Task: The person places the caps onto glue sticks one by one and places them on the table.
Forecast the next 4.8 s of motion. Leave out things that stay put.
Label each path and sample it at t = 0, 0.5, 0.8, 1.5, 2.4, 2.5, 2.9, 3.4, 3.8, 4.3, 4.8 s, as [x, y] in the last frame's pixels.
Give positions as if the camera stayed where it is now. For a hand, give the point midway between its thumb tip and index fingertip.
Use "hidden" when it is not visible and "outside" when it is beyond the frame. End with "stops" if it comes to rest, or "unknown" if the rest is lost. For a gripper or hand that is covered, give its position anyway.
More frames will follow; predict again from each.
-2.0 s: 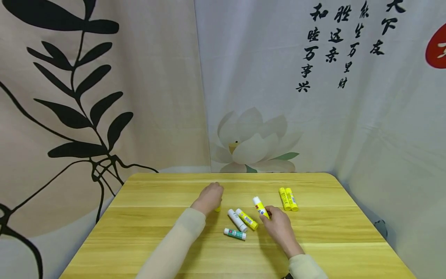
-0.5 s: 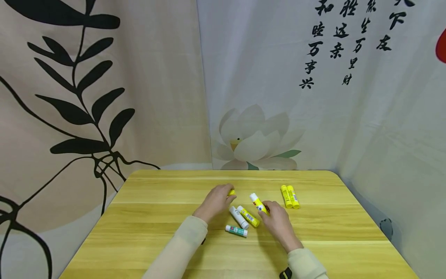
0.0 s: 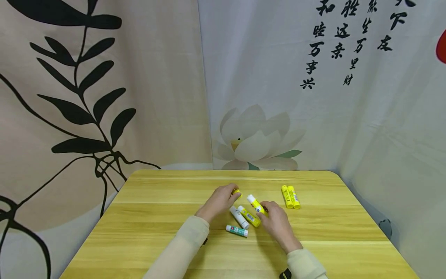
yellow glue stick: [257, 205] [255, 206] [254, 207] [253, 207] [250, 208] [250, 208] [249, 207] [246, 206] stops
yellow glue stick cap: [237, 192] [242, 195] [242, 196] [244, 198] [244, 200] [244, 200] [244, 199] [243, 198] [243, 198] [243, 197] [240, 196]
right hand: [255, 209] [253, 210] [253, 210] [251, 211] [247, 211] [247, 211] stops

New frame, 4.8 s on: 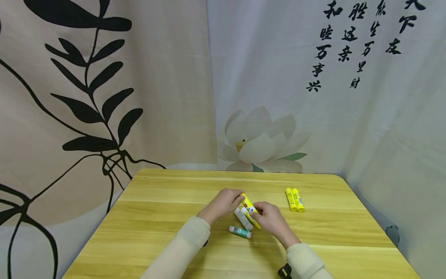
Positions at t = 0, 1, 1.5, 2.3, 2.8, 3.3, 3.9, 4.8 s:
yellow glue stick: [249, 206] [261, 203] [268, 202] [290, 196] [305, 195] [311, 200] [308, 201] [304, 200]
yellow glue stick cap: [244, 197] [256, 194] [262, 193] [285, 187] [300, 186] [307, 193] [305, 195] [302, 193]
left hand: [243, 197] [236, 204] [226, 209] [220, 211] [216, 209] [214, 210] [212, 211] [210, 210]
right hand: [247, 211] [259, 207] [265, 206] [287, 200] [303, 199] [309, 206] [307, 207] [308, 202]

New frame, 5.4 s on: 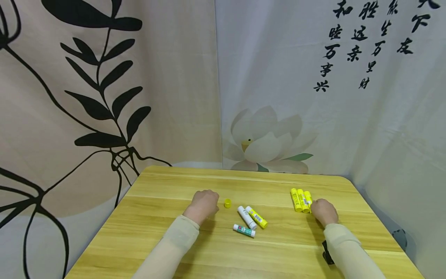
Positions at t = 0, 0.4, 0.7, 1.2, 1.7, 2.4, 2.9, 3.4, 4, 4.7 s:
right hand: [313, 203] [312, 204] [313, 204] [314, 202] [306, 198] [287, 201] [279, 205] [267, 210] [258, 216] [256, 218]

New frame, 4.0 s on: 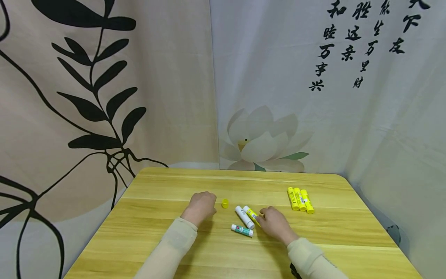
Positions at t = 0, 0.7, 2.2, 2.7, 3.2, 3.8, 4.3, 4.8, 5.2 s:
left hand: [211, 209] [210, 209] [211, 210] [211, 210] [212, 210] [212, 210] [213, 208] [211, 194] [211, 191]

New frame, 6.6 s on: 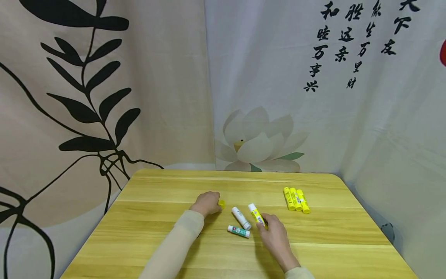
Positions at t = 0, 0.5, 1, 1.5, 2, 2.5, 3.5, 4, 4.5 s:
yellow glue stick cap: [221, 203] [221, 203] [223, 203] [223, 203] [223, 203] [223, 201] [228, 200] [230, 201] [231, 197]
left hand: [217, 206] [217, 207] [219, 207] [219, 206] [219, 205] [219, 203] [222, 204] [224, 206] [229, 197]

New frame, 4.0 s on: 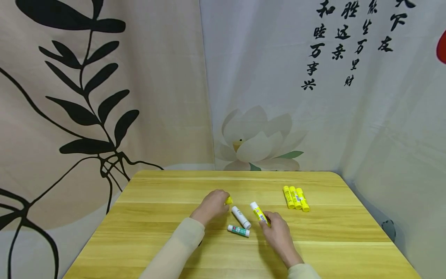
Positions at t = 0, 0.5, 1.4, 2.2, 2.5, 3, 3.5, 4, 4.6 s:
yellow glue stick: [259, 214] [258, 213] [254, 214] [251, 215] [251, 215] [250, 215] stops
yellow glue stick cap: [229, 201] [230, 197] [238, 198] [241, 203] stops
left hand: [224, 205] [228, 197] [237, 197] [239, 201] stops
right hand: [259, 217] [258, 216] [253, 217] [251, 217] [250, 218] [248, 218] [247, 217] stops

